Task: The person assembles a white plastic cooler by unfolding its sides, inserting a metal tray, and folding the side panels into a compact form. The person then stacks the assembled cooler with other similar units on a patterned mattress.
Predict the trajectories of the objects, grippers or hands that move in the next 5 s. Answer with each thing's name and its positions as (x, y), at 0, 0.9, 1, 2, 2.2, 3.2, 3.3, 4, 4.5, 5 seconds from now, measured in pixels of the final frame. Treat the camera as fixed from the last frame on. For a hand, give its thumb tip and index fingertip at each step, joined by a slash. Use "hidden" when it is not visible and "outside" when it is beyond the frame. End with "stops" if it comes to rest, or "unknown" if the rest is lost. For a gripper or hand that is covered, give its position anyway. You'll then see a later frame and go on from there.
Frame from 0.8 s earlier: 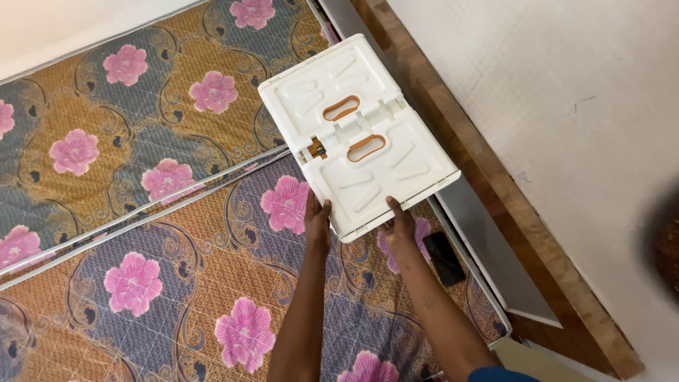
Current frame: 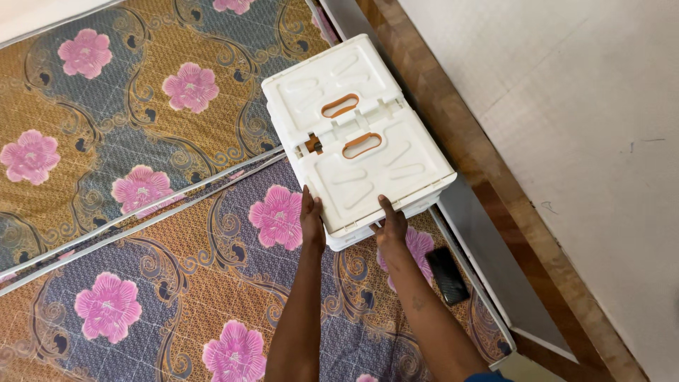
white plastic folding cooler: (358, 137) (357, 141) (355, 140) (344, 123) stops
left hand: (319, 200)/(307, 187) (337, 205)/(308, 192) (336, 204)/(309, 193) (255, 244)/(266, 213) (203, 306)/(222, 254) outside outside outside outside outside
right hand: (381, 200)/(389, 200) (380, 201)/(385, 209) (380, 201)/(385, 211) (417, 208)/(408, 193) (439, 262)/(419, 227) outside outside outside outside outside

